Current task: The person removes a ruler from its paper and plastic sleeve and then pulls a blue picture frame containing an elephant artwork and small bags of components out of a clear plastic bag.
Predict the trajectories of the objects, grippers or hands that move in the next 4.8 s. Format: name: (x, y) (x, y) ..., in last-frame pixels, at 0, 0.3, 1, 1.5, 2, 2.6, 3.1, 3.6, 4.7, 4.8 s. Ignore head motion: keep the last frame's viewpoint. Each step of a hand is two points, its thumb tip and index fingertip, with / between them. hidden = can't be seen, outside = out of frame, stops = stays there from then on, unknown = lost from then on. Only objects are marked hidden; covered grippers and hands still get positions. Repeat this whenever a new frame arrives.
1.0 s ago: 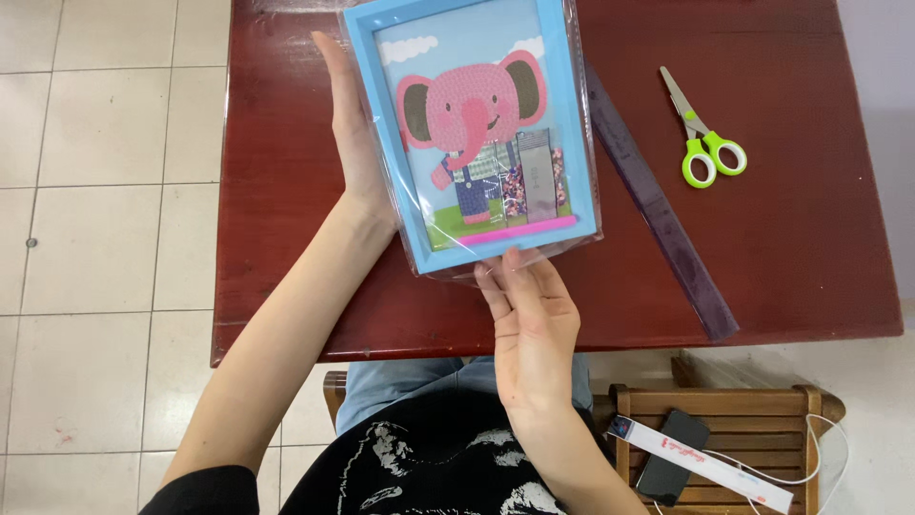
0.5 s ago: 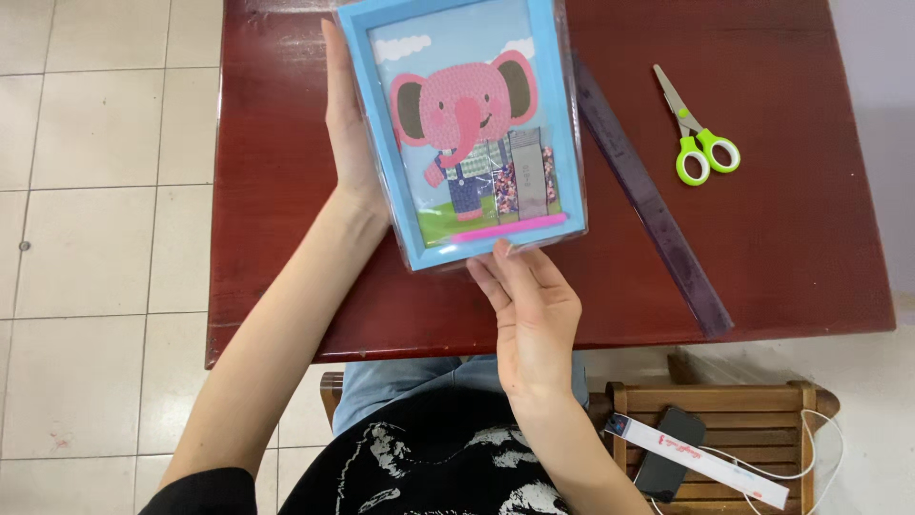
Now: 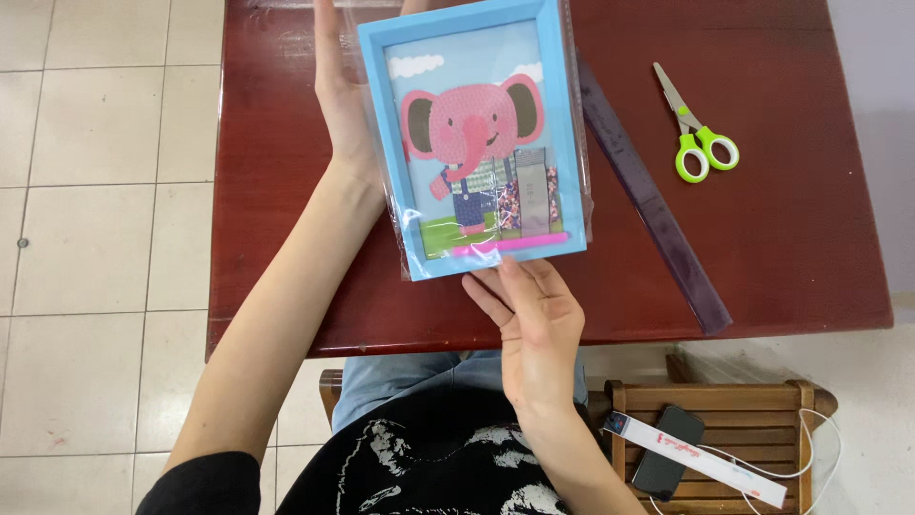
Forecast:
blue picture frame with elephant artwork: (473, 137) (484, 144) (485, 210) (481, 220) (481, 229) (481, 233) (494, 246) (489, 215) (478, 206) (478, 206)
clear plastic bag: (469, 122) (480, 117) (480, 103) (474, 82) (465, 63) (445, 45) (418, 36) (402, 50) (855, 415) (863, 489)
small packets of beads: (526, 195) (533, 205) (523, 222) (517, 191) (515, 159) (512, 116) (486, 122) stops
pink applicator pen: (508, 245) (508, 253) (504, 307) (499, 316) (501, 324) (505, 325) (510, 321) (495, 210) (472, 178) (472, 178)
left hand: outside outside (374, 0)/outside outside outside outside outside outside (392, 71)/(409, 62) (382, 84)/(398, 79)
right hand: (506, 266)/(502, 259) (512, 273)/(505, 284) (504, 325)/(498, 331) (498, 337)/(495, 320) (501, 342)/(501, 315) (509, 340)/(508, 313) (511, 333)/(507, 322) (505, 299)/(572, 248) outside outside

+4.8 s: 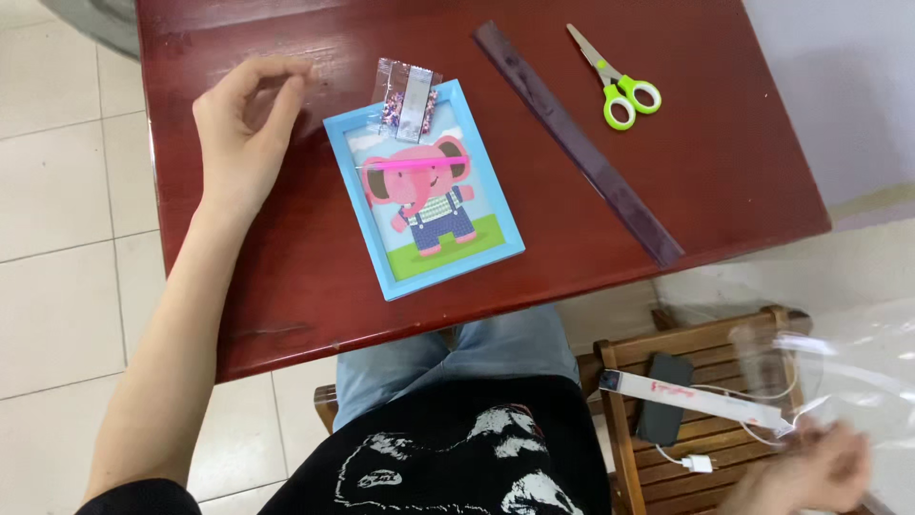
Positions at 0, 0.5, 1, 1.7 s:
clear plastic bag: (829, 386) (748, 412) (667, 437) hidden
small packets of beads: (406, 99) (406, 99) (406, 99) (333, 83)
left hand: (293, 81)/(308, 73) (302, 107)/(313, 97) (323, 100)/(322, 110) (316, 59)/(315, 80)

